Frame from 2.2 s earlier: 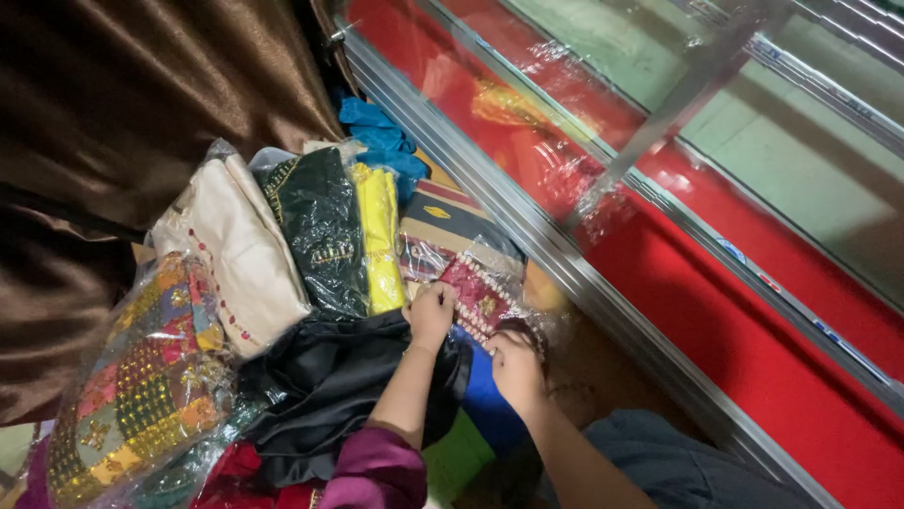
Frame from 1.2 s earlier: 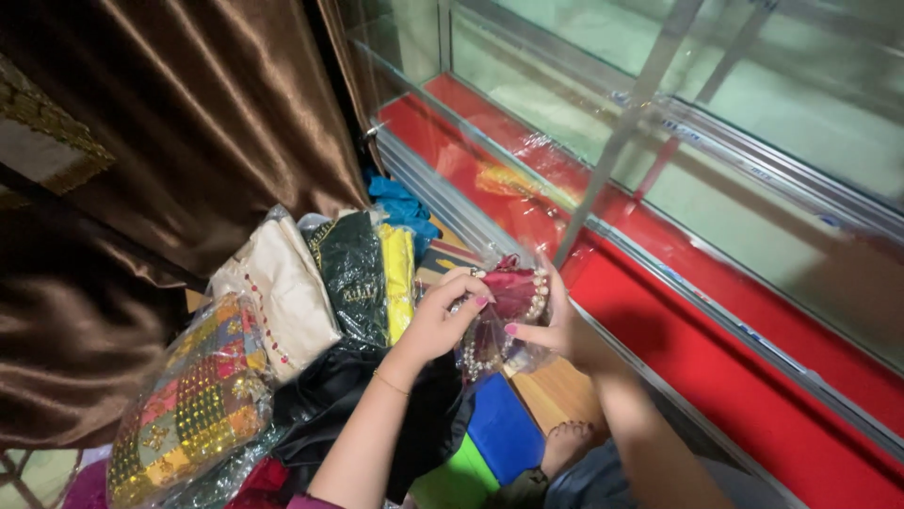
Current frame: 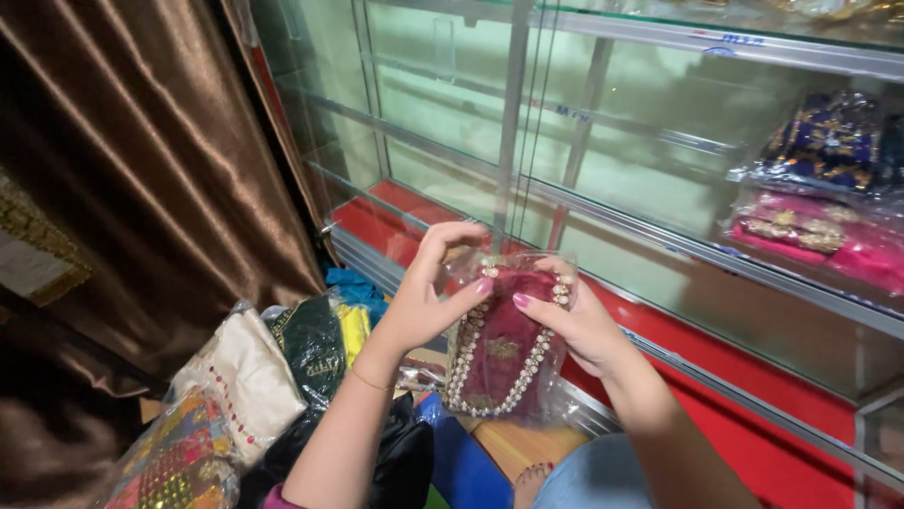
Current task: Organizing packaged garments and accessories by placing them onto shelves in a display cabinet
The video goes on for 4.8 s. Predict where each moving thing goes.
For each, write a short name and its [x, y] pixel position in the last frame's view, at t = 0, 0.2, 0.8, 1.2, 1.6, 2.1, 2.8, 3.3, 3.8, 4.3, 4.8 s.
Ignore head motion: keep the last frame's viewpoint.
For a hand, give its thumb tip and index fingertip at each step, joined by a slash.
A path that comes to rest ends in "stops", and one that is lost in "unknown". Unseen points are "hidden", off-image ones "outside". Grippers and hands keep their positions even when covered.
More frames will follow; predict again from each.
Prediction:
maroon pearl-trimmed fabric in plastic: [506, 342] [524, 335] [629, 338] [742, 344] [858, 349] outside outside outside outside outside outside
left hand: [494, 288]/[485, 230] [517, 325]/[478, 222] [647, 289]/[625, 259] [746, 266]/[754, 259] outside/[901, 248] outside outside outside outside outside outside
right hand: [518, 302]/[531, 268] [540, 272]/[551, 253] [653, 235]/[673, 221] [843, 339]/[852, 262] outside outside outside outside outside outside outside

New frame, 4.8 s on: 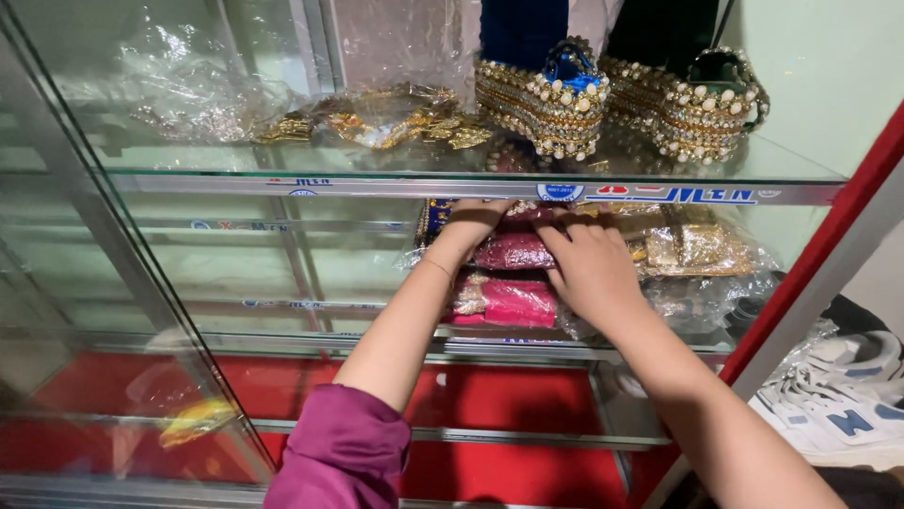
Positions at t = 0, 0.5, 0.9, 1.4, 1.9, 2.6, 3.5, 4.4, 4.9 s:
maroon pearl-trimmed fabric in plastic: [517, 238] [514, 232] [510, 236] [531, 249] [543, 254] [536, 255] stops
left hand: [506, 190]/[487, 175] [533, 180]/[532, 181] [521, 181]/[517, 176] [501, 229]/[495, 207] [521, 232]/[511, 214] [509, 219]/[476, 207] [518, 229]/[482, 209] [513, 237]/[504, 211] [513, 222]/[514, 208]
right hand: [548, 267]/[544, 235] [542, 261]/[533, 230] [545, 259]/[529, 230] [600, 259]/[607, 252] [630, 245]/[637, 224] [623, 242]/[636, 220] [577, 247]/[605, 240] [565, 247]/[563, 231] [565, 248]/[563, 234]

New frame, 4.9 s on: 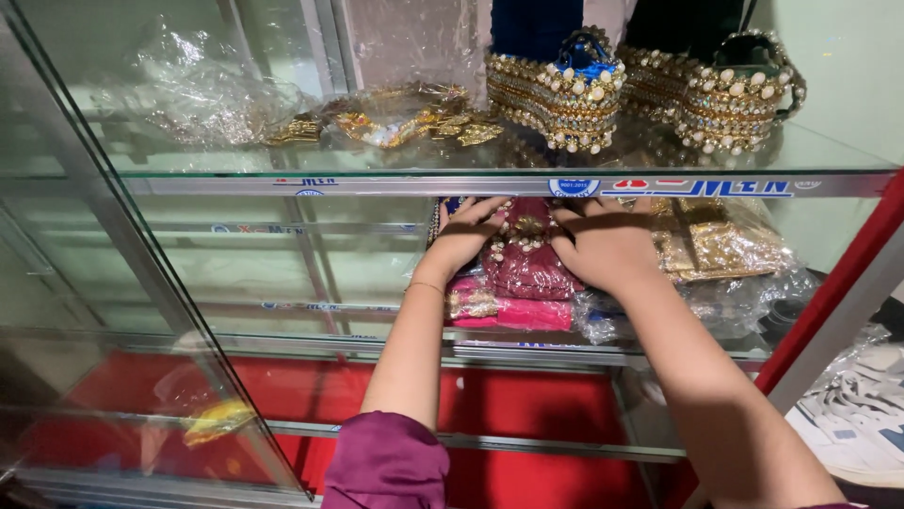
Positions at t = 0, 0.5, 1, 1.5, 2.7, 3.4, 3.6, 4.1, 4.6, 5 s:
maroon pearl-trimmed fabric in plastic: [527, 246] [523, 253] [495, 261] stops
left hand: [506, 211]/[508, 197] [509, 218]/[511, 197] [464, 268]/[458, 243] [287, 432]/[293, 375] outside outside outside outside outside outside
right hand: [559, 236]/[558, 222] [557, 240]/[560, 221] [552, 243]/[546, 220] [507, 266]/[514, 233] outside outside outside outside outside outside

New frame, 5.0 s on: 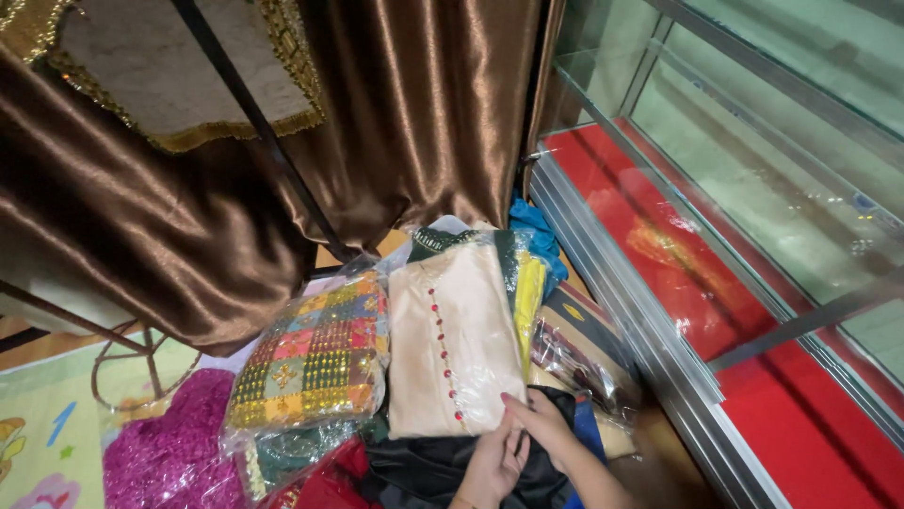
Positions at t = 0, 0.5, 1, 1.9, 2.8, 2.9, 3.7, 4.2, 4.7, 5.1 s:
cream red-buttoned garment in plastic: [449, 339] [460, 363] [474, 373] [507, 407] outside outside outside hidden outside outside
left hand: [508, 415]/[515, 411] [445, 451]/[495, 451] [380, 425]/[413, 413] [443, 403]/[434, 394] [626, 478]/[560, 415] [673, 495]/[598, 419] outside outside outside outside
right hand: [509, 400]/[512, 399] [516, 407]/[511, 398] [532, 414]/[537, 381] [574, 474]/[578, 434] outside outside outside outside outside outside

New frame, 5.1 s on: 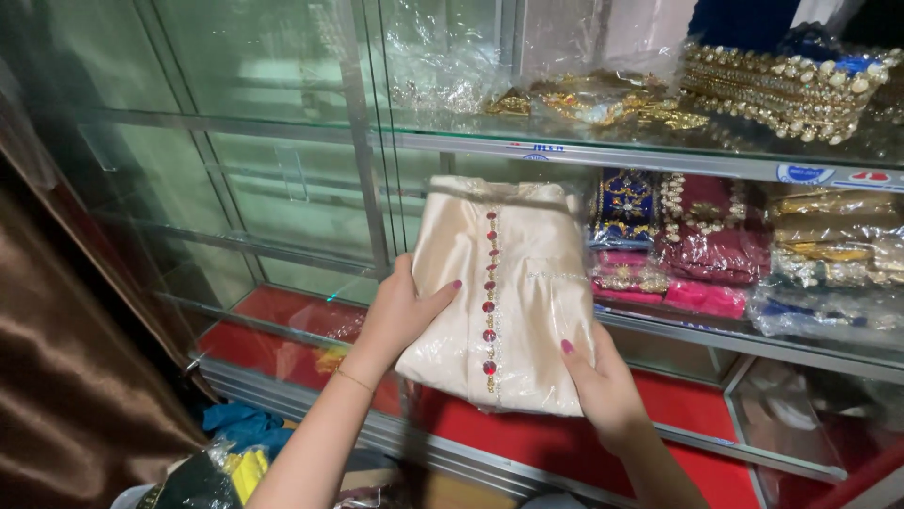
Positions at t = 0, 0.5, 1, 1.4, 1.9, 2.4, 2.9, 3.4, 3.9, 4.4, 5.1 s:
cream red-buttoned garment in plastic: [499, 294] [496, 277] [501, 264] [499, 258] [501, 246] [503, 235] [503, 218] [499, 226] [495, 228] [492, 225] [489, 235]
left hand: [451, 289]/[419, 269] [441, 263]/[418, 227] [421, 314]/[391, 274] [420, 336]/[460, 277] [448, 301]/[468, 248] [458, 298]/[473, 243] [466, 271]/[480, 221] [455, 284]/[470, 238] [452, 288]/[466, 239] [451, 280]/[460, 238] [489, 281]/[475, 224]
right hand: [569, 352]/[572, 319] [564, 321]/[560, 299] [573, 303]/[580, 275] [574, 294]/[583, 276] [565, 305]/[579, 275] [508, 310]/[510, 251] [518, 279]/[512, 233] [501, 290]/[495, 249] [501, 291]/[493, 253] [489, 281]/[485, 244] [535, 201]/[545, 206]

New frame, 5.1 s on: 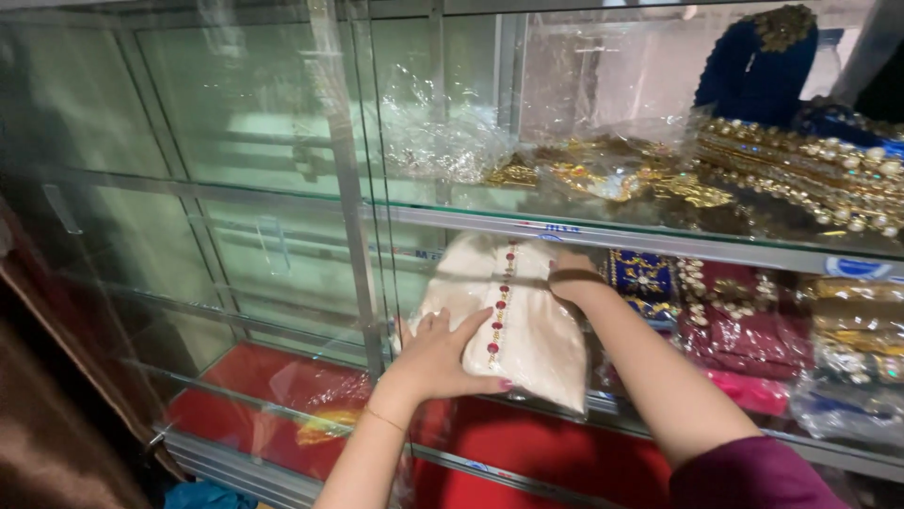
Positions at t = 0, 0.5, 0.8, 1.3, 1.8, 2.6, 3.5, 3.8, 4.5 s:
cream red-buttoned garment in plastic: [501, 317] [507, 316] [508, 316] [510, 315] [516, 315] [514, 319] [509, 318] [519, 317] [531, 315]
left hand: [508, 387]/[488, 313] [514, 373]/[495, 314] [514, 372]/[498, 313] [518, 375]/[499, 315] [524, 361]/[511, 308] [524, 358]/[511, 300] [537, 350]/[524, 314] [549, 333]/[524, 302] [552, 301]/[520, 286]
right hand: [547, 274]/[558, 277] [535, 235]/[547, 242] [551, 242]/[561, 251] [564, 245]/[567, 261] [535, 234]/[546, 244] [502, 255]/[519, 244] [503, 259]/[519, 253] [521, 248]/[536, 262] [551, 295]/[553, 283]

